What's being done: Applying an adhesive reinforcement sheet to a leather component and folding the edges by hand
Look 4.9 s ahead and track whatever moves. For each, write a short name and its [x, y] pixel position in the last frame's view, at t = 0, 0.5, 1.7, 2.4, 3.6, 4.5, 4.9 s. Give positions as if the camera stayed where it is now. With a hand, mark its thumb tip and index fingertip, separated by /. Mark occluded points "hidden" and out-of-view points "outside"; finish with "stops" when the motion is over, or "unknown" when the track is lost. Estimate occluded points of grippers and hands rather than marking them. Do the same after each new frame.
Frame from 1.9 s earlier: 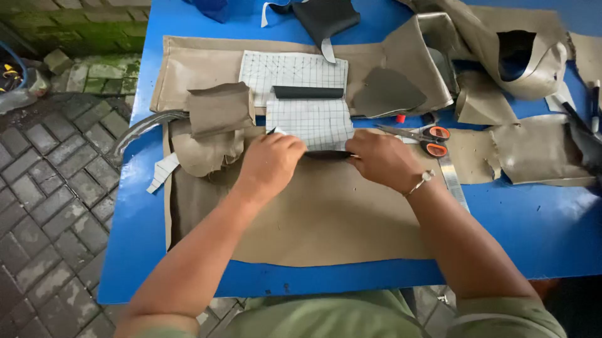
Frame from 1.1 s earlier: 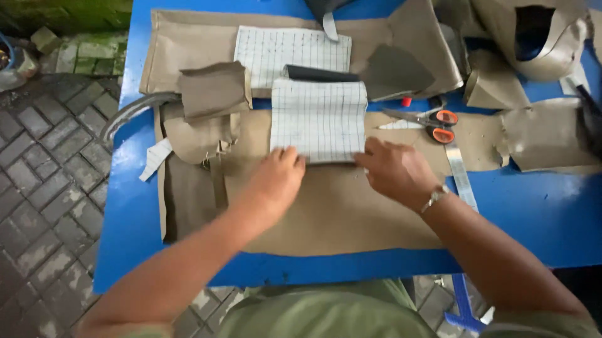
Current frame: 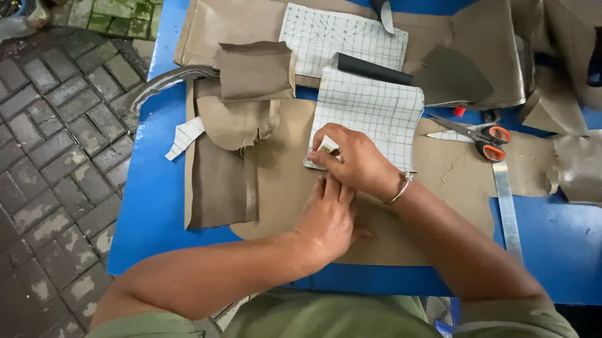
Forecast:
small white glue bottle: [328, 146] [332, 147] [377, 155] [381, 158] [403, 157] [371, 159] [346, 161]
right hand: [311, 152]/[316, 145] [318, 156]/[322, 148] [360, 160]/[365, 156] [366, 161]/[370, 159] [394, 159]/[390, 157] [358, 162]/[359, 160] [331, 162]/[331, 155]

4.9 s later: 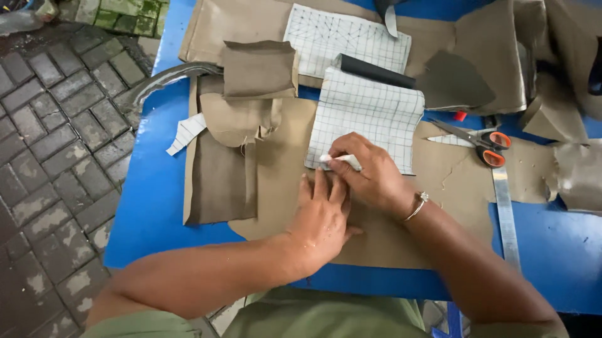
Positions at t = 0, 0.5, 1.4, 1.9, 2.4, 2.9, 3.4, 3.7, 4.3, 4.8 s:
small white glue bottle: [346, 162] [323, 149] [389, 156] [403, 156] [408, 159] [371, 159] [331, 152] [325, 150] [396, 161] [403, 161]
left hand: [360, 231]/[343, 188] [359, 229]/[341, 190] [362, 230]/[343, 182] [359, 225]/[342, 180] [358, 225]/[343, 181] [361, 230]/[344, 187] [351, 227]/[343, 193] [348, 225]/[342, 191] [361, 233]/[347, 178] [355, 229]/[343, 182]
right hand: [331, 163]/[331, 155] [310, 156]/[309, 154] [374, 162]/[376, 158] [388, 156]/[389, 162] [399, 166]/[401, 165] [357, 160]/[359, 157] [318, 156]/[318, 151] [314, 157]/[313, 150] [383, 164]/[383, 164] [391, 165]/[391, 162]

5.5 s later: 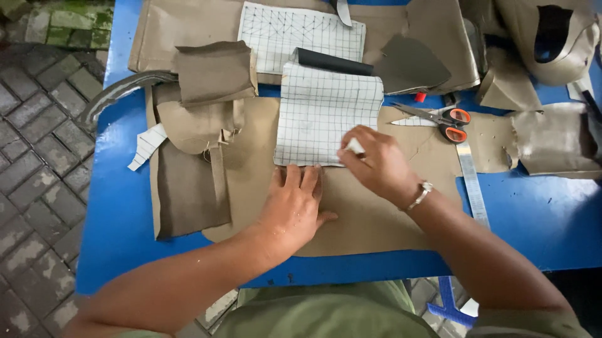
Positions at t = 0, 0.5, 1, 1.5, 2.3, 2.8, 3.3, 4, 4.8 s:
small white glue bottle: [355, 146] [285, 139] [365, 140] [350, 163] hidden hidden hidden [364, 155] [381, 152]
left hand: [334, 217]/[314, 176] [331, 214]/[314, 182] [312, 183]/[310, 172] [308, 165]/[307, 165] [300, 160]/[308, 163] [298, 161]/[309, 165] [318, 160]/[313, 170] [332, 185]/[343, 163] [341, 186]/[343, 161]
right hand: [343, 147]/[343, 148] [279, 149]/[278, 142] [359, 147]/[363, 143] [343, 165]/[345, 160] [350, 164]/[339, 160] [347, 164]/[335, 159] [350, 167]/[340, 160] [359, 161]/[359, 153] [373, 159]/[374, 151]

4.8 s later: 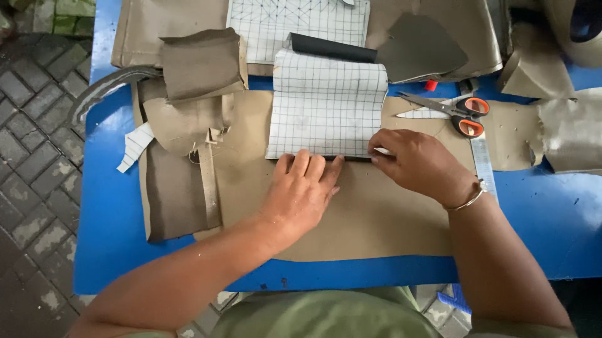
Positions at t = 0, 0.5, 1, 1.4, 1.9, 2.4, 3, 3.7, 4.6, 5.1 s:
small white glue bottle: [383, 151] [378, 152] [389, 150] [363, 168] hidden hidden hidden hidden hidden hidden
left hand: [337, 189]/[340, 162] [345, 194]/[349, 157] [342, 194]/[347, 160] [339, 196]/[345, 159] [297, 167]/[300, 162] [280, 158]/[282, 159] [284, 164]/[273, 154] [274, 159]/[269, 151] [333, 198]/[324, 159] [342, 202]/[321, 159]
right hand: [374, 159]/[375, 150] [374, 156]/[373, 158] [382, 151]/[372, 144] [367, 164]/[354, 164] [363, 166]/[340, 162] [362, 175]/[340, 165] [364, 170]/[342, 163] [364, 168]/[340, 163] [365, 161]/[349, 160] [371, 133]/[360, 130]

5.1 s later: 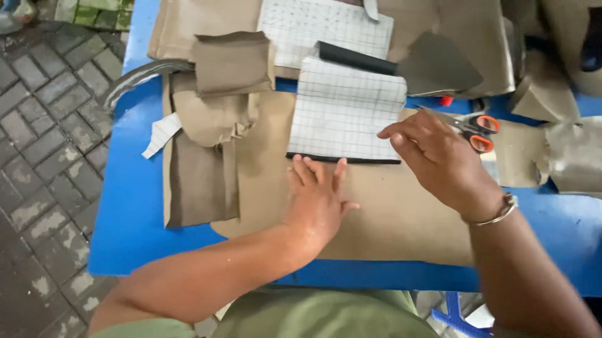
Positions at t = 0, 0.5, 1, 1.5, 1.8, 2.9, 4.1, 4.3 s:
small white glue bottle: hidden [302, 126] [341, 139] [376, 142] [386, 143] hidden hidden hidden
left hand: [355, 204]/[338, 161] [347, 204]/[333, 172] [351, 208]/[338, 166] [352, 209]/[341, 164] [352, 207]/[341, 162] [323, 170]/[331, 165] [322, 154]/[326, 162] [321, 153]/[324, 162]
right hand: [394, 138]/[382, 136] [288, 135]/[292, 129] [329, 149]/[328, 140] [363, 150]/[363, 143] [374, 151]/[374, 142] [363, 172]/[365, 170] [368, 165]/[363, 164] [370, 162]/[364, 160]

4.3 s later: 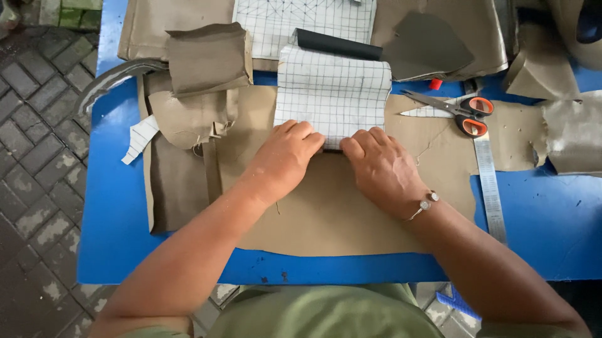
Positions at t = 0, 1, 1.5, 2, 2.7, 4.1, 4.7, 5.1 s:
small white glue bottle: hidden hidden hidden [378, 147] [395, 144] [400, 147] [395, 144] [388, 156]
left hand: [306, 147]/[310, 157] [325, 162]/[323, 162] [329, 166]/[338, 146] [339, 180]/[337, 149] [345, 179]/[351, 143] [357, 191]/[359, 147] [359, 191]/[368, 143] [358, 192]/[364, 142]
right hand: [357, 154]/[351, 152] [349, 146]/[350, 144] [361, 153]/[363, 147] [364, 149]/[366, 145] [375, 144]/[376, 138] [383, 152]/[388, 146] [388, 142]/[394, 147] [376, 144]/[374, 142]

